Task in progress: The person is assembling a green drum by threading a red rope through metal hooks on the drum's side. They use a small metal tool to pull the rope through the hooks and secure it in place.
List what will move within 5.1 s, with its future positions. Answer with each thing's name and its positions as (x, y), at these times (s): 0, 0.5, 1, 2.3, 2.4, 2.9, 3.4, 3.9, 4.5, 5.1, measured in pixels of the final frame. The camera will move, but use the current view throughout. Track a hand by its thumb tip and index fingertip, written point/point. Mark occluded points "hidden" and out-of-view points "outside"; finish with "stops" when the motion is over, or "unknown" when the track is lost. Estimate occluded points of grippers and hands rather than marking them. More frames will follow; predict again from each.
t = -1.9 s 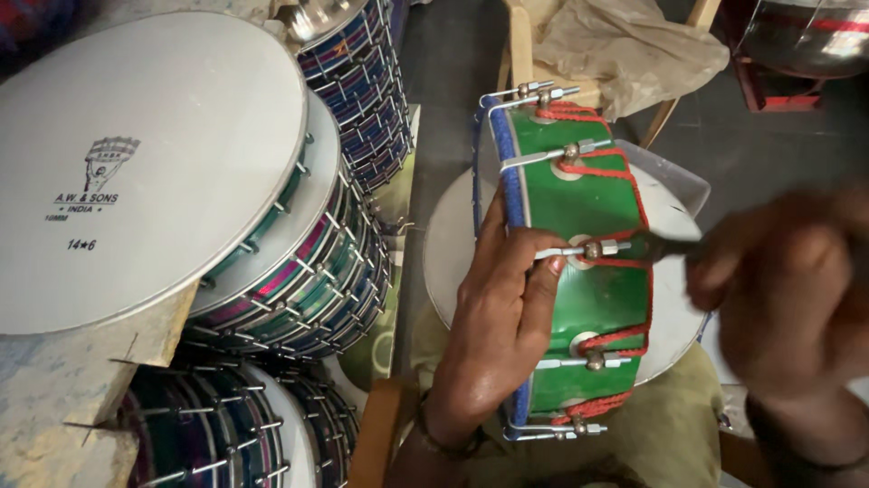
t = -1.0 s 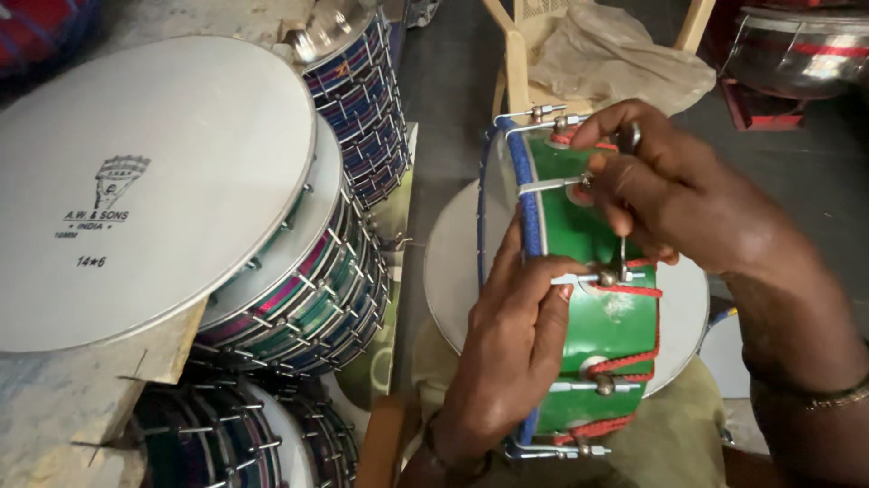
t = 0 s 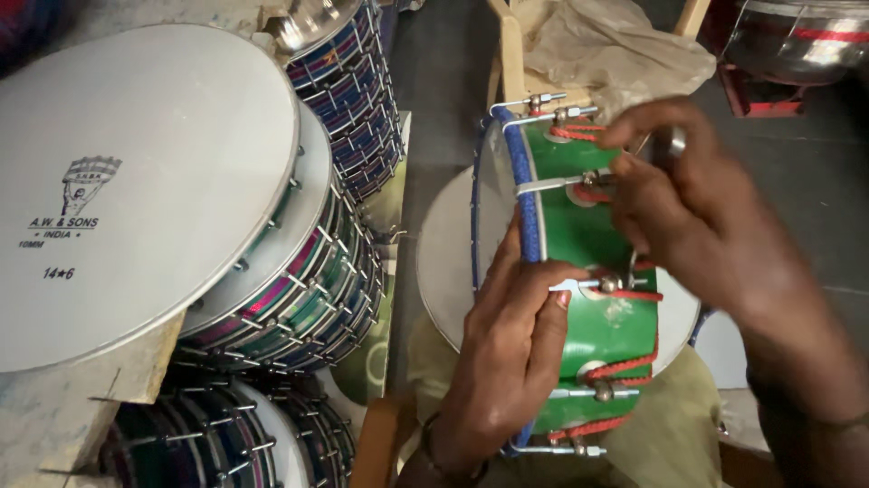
green drum with red rope: (573, 278) (568, 282) (564, 266) (570, 240) (565, 235) (560, 243) (551, 231) (545, 226) (547, 238) (557, 234)
small metal wrench: (652, 210) (657, 308) (689, 260) (672, 354) (663, 338) (694, 218) (656, 297) (673, 216) (689, 273) (666, 209)
left hand: (558, 289)/(578, 268) (543, 290)/(567, 263) (544, 284)/(568, 266) (573, 292)/(566, 280) (571, 288)/(563, 276) (562, 279)/(559, 264) (546, 269)/(545, 250) (553, 265)/(556, 251) (542, 261)/(546, 242) (551, 268)/(559, 246)
right hand: (628, 163)/(622, 137) (734, 345)/(703, 334) (672, 240)/(692, 207) (663, 383)/(669, 360) (660, 387)/(670, 358) (712, 196)/(727, 164) (684, 312)/(711, 296) (664, 190)/(683, 169) (721, 276)/(749, 248) (642, 178)/(651, 160)

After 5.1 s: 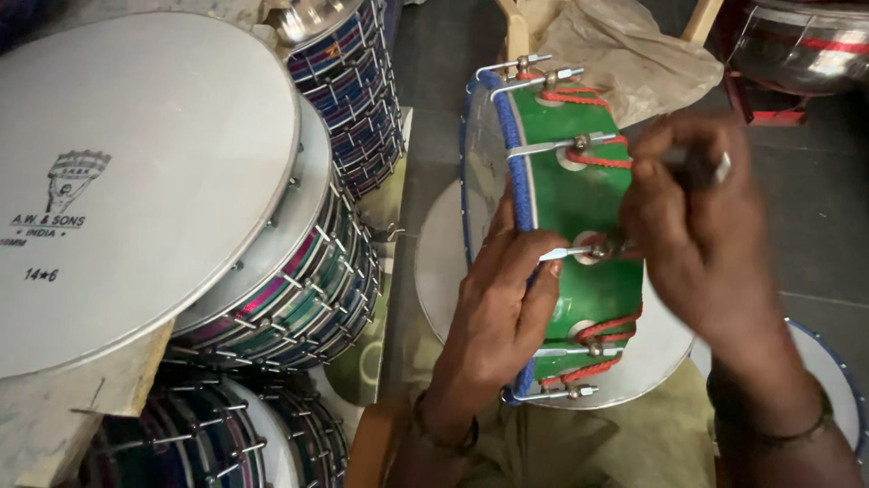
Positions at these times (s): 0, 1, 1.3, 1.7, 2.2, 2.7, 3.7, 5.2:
green drum with red rope: (559, 230) (569, 274) (598, 279) (589, 280) (578, 268) (578, 273) (576, 252) (558, 259)
small metal wrench: (672, 206) (691, 163) (722, 118) (744, 336) (693, 345) (730, 271) (702, 280) (646, 358)
left hand: (552, 266)/(561, 243) (571, 340)/(554, 323) (594, 305)/(582, 296) (596, 304)/(581, 296) (601, 297)/(596, 276) (588, 271)/(581, 258) (582, 265)/(584, 249) (568, 297)/(561, 282)
right hand: (648, 174)/(658, 156) (720, 119)/(726, 83) (779, 67)/(796, 51) (833, 349)/(791, 351) (719, 366)/(726, 346) (748, 251)/(783, 230) (696, 262)/(733, 240) (709, 378)/(704, 355)

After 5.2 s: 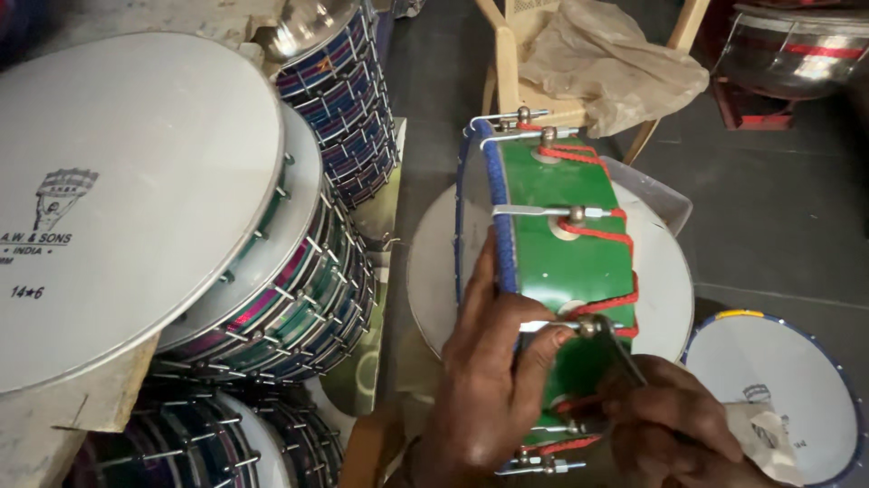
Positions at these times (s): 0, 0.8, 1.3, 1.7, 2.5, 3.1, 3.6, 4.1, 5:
green drum with red rope: (549, 287) (556, 308) (545, 284) (543, 274) (544, 280) (545, 270) (538, 265) (539, 262) (546, 294)
small metal wrench: (641, 382) (721, 392) (689, 378) (669, 360) (685, 272) (693, 334) (661, 312) (703, 333) (650, 332)
left hand: (559, 327)/(552, 310) (552, 337)/(549, 322) (545, 325)/(551, 308) (554, 324)/(555, 312) (570, 422)/(549, 387) (565, 422)/(537, 395) (522, 387)/(512, 388) (516, 341)/(517, 332) (530, 308)/(541, 265)
right hand: (704, 404)/(699, 379) (747, 393)/(774, 372) (708, 383)/(739, 371) (691, 361)/(719, 345) (673, 228)/(684, 190) (783, 357)/(733, 335) (670, 284)/(713, 264) (824, 362)/(787, 321) (687, 357)/(683, 331)

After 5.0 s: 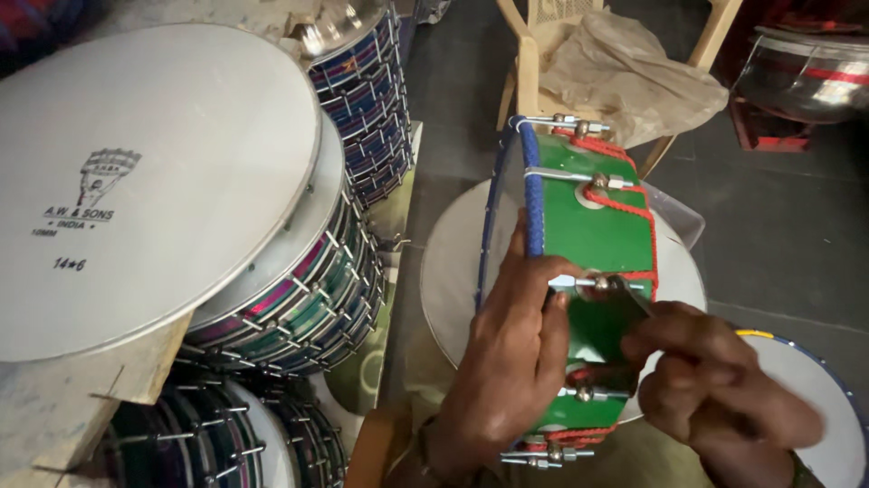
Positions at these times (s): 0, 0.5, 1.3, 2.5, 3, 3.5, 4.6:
green drum with red rope: (573, 285) (576, 292) (571, 281) (568, 287) (569, 282) (567, 294) (557, 277)
small metal wrench: (665, 332) (687, 236) (666, 313) (659, 324) (703, 232) (736, 421) (646, 311)
left hand: (556, 298)/(569, 257) (549, 305)/(563, 262) (553, 289)/(573, 249) (550, 289)/(571, 243) (559, 295)/(580, 250) (547, 276)/(566, 237) (552, 279)/(568, 240)
right hand: (702, 358)/(698, 332) (666, 204)/(683, 172) (676, 320)/(699, 309) (658, 332)/(687, 325) (685, 191)/(702, 159) (770, 426)/(791, 408) (640, 283)/(634, 251)

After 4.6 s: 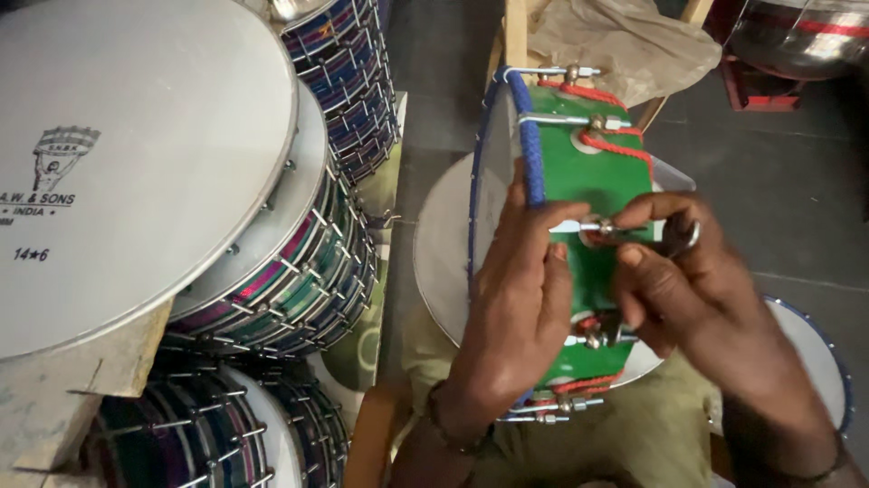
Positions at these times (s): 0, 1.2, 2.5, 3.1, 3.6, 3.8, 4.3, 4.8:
green drum with red rope: (565, 244) (570, 249) (568, 236) (561, 221) (576, 239) (577, 246) (576, 236) (572, 231)
small metal wrench: (654, 278) (737, 286) (645, 356) (657, 393) (691, 303) (741, 335) (678, 384) (717, 354)
right hand: (648, 249)/(642, 216) (738, 266)/(745, 233) (721, 366)/(733, 320) (646, 417)/(634, 380) (696, 287)/(692, 263) (770, 315)/(744, 288) (730, 413)/(674, 375) (750, 344)/(784, 320)

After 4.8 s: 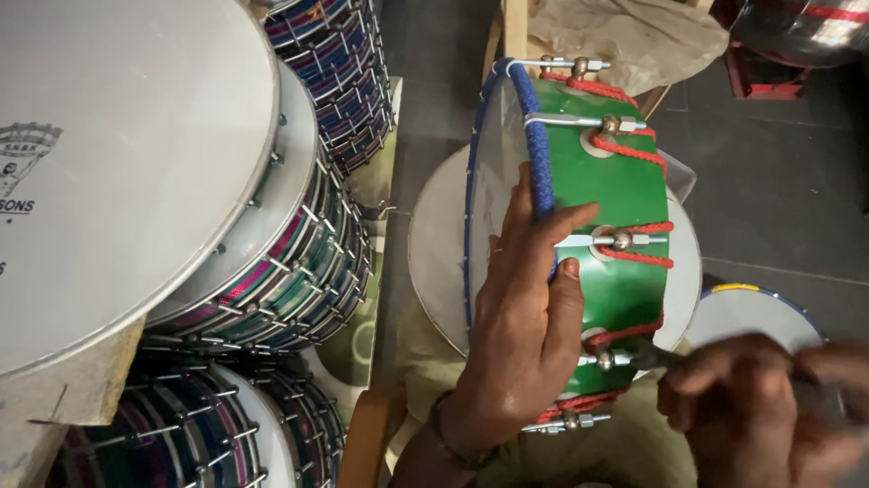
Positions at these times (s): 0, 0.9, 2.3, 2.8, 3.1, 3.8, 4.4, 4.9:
green drum with red rope: (570, 247) (574, 238) (572, 248) (570, 242) (559, 229) (566, 236) (577, 243) (571, 224)
small metal wrench: (726, 377) (724, 345) (741, 350) (651, 392) (681, 390) (704, 352) (693, 317) (659, 256)
left hand: (569, 261)/(580, 213) (568, 254)/(583, 205) (555, 240)/(564, 179) (557, 238)/(565, 183) (551, 241)/(560, 188) (553, 243)/(560, 182) (585, 412)/(571, 374) (532, 356)/(533, 337)
right hand: (763, 369)/(800, 341) (709, 337)/(710, 326) (760, 334)/(781, 301) (674, 456)/(652, 445) (727, 430)/(676, 392) (700, 328)/(682, 308) (672, 298)/(659, 279) (659, 256)/(640, 237)

